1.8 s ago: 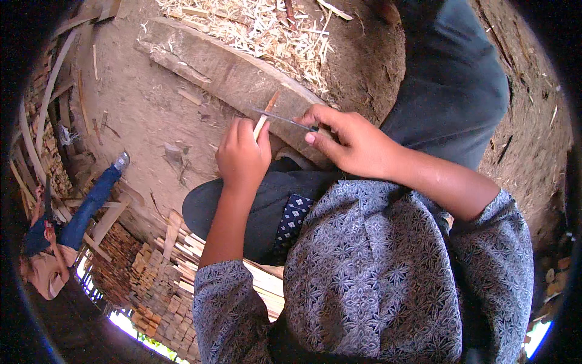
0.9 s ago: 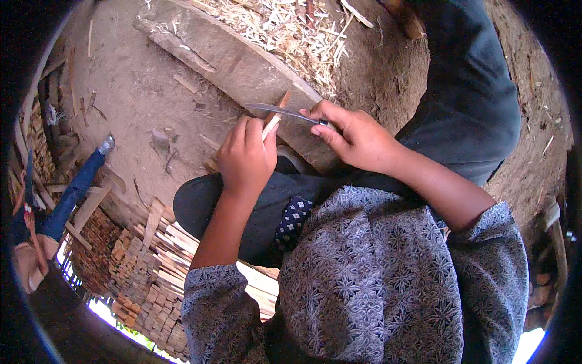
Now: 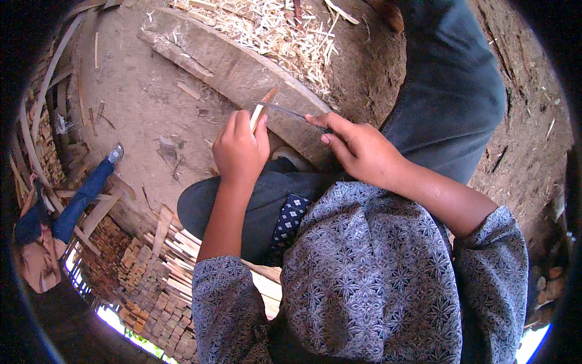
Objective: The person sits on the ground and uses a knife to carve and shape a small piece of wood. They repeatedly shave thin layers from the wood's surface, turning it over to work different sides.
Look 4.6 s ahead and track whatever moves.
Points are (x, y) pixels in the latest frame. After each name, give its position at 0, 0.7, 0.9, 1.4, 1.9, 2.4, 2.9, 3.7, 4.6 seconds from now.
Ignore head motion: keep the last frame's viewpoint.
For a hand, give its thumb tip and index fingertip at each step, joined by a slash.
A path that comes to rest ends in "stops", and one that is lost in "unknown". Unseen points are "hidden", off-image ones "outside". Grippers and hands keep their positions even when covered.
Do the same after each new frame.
small square brown wooden board: (260, 109) (268, 110) (266, 109) (258, 111) (256, 109) (270, 111) (274, 115) (268, 100) (246, 86)
curved carving knife: (307, 120) (309, 106) (312, 108) (304, 112) (283, 103) (298, 112) (314, 110) (317, 98) (273, 86)
left hand: (263, 118)/(250, 121) (271, 118)/(258, 122) (268, 119)/(256, 121) (265, 117)/(248, 120) (258, 115)/(242, 120) (274, 122)/(257, 121) (286, 131)/(280, 134) (273, 110)/(262, 111) (247, 90)/(230, 86)
right hand: (327, 139)/(314, 120) (322, 121)/(310, 103) (324, 123)/(315, 108) (313, 129)/(307, 114) (300, 116)/(292, 101) (312, 124)/(304, 110) (331, 119)/(331, 112) (328, 112)/(320, 97) (290, 95)/(261, 64)

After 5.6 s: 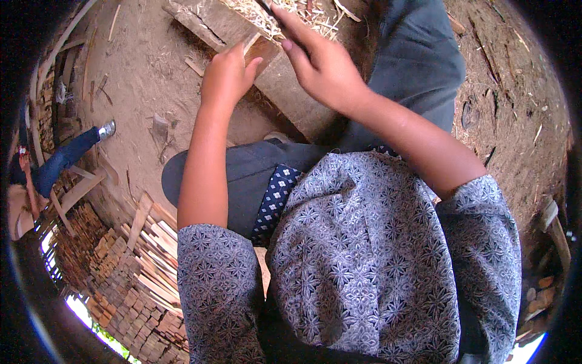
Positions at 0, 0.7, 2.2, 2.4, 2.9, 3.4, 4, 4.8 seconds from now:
small square brown wooden board: (260, 54) (263, 50) (264, 51) (268, 55) (284, 74) (287, 76) (270, 63) (256, 62)
curved carving knife: (271, 14) (290, 47) (297, 52) (301, 50) (319, 72) (328, 75) (307, 49) (280, 42)
left hand: (262, 58)/(247, 50) (263, 57)/(249, 50) (266, 59)/(248, 55) (271, 64)/(252, 64) (286, 91)/(271, 73) (288, 91)/(276, 72) (271, 74)/(261, 76) (258, 68)/(245, 78)
right hand: (290, 53)/(279, 26) (299, 56)/(285, 32) (311, 69)/(298, 51) (316, 67)/(302, 49) (330, 81)/(325, 69) (340, 85)/(334, 74) (314, 60)/(315, 53) (303, 58)/(281, 31)

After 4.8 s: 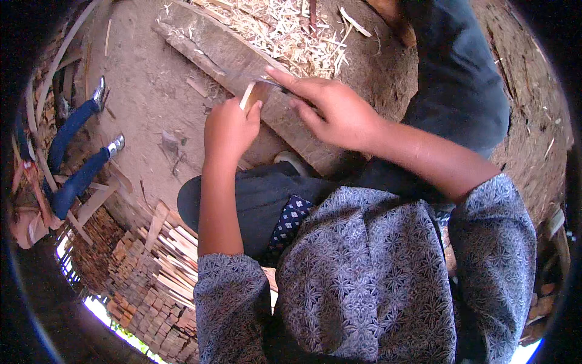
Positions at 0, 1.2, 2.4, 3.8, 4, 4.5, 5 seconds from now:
small square brown wooden board: (255, 98) (255, 87) (253, 89) (258, 86) (256, 91) (254, 86) (251, 90)
curved carving knife: (276, 86) (275, 83) (262, 76) (285, 84) (268, 86) (282, 81) (250, 64)
left hand: (258, 105)/(245, 115) (259, 98)/(246, 102) (257, 99)/(244, 105) (261, 101)/(249, 106) (258, 102)/(247, 108) stops
right hand: (303, 104)/(276, 73) (290, 92)/(275, 72) (282, 100)/(269, 74) (299, 98)/(290, 85) (287, 105)/(275, 81) (291, 87)/(284, 78) (276, 98)/(264, 70)

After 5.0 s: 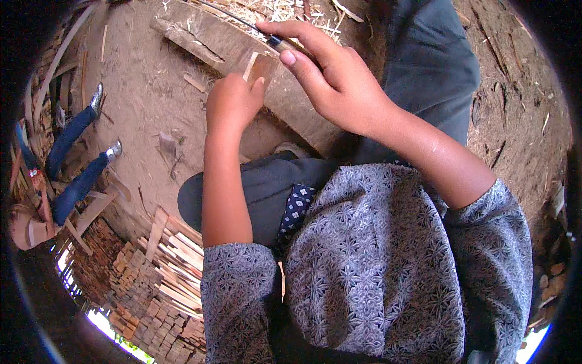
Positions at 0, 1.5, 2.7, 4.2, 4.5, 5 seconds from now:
curved carving knife: (260, 32) (285, 60) (276, 48) (289, 61) (299, 66) (300, 65)
right hand: (286, 63)/(273, 39) (299, 67)/(289, 52) (297, 73)/(287, 50) (305, 77)/(300, 64) (312, 82)/(307, 69) (316, 70)/(309, 69)

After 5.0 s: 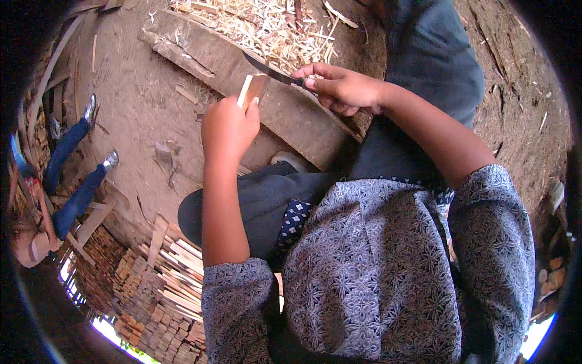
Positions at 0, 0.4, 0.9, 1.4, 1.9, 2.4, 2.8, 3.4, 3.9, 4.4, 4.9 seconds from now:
small square brown wooden board: (251, 93) (254, 100) (247, 95) (229, 96) (231, 92) (232, 87) (226, 86) (248, 82) (242, 79) (230, 93) (255, 93)
curved carving knife: (288, 80) (278, 86) (292, 67) (284, 71) (285, 63) (313, 88) (324, 67) (278, 83) (253, 74) (306, 35) (276, 80)
left hand: (255, 101)/(242, 112) (258, 104)/(248, 116) (253, 102)/(240, 115) (228, 96)/(214, 90) (208, 84)/(204, 80) (201, 85)/(203, 75) (195, 88)/(195, 76) (253, 99)/(238, 84) (248, 91)/(239, 95) (236, 101)/(231, 110) (258, 98)/(247, 115)
right hand: (305, 85)/(298, 83) (303, 102)/(294, 86) (299, 76)/(302, 86) (291, 80)/(291, 72) (302, 75)/(301, 61) (329, 97)/(322, 81) (338, 90)/(334, 74) (302, 97)/(287, 81) (284, 83)/(275, 74) (309, 40)/(308, 34) (291, 89)/(287, 81)

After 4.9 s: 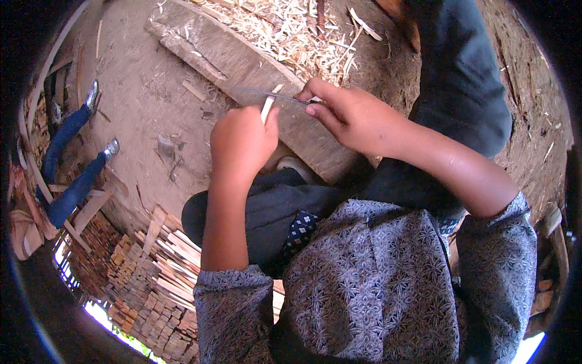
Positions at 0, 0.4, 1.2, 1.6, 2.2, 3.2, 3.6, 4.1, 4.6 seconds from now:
curved carving knife: (295, 99) (307, 93) (295, 103) (281, 106) (283, 103) (298, 94) (314, 86) stops
right hand: (309, 112)/(305, 101) (318, 103)/(315, 95) (311, 114)/(307, 101) (308, 112)/(305, 103) (310, 110)/(305, 100) (312, 102)/(306, 94) (315, 102)/(309, 93) stops

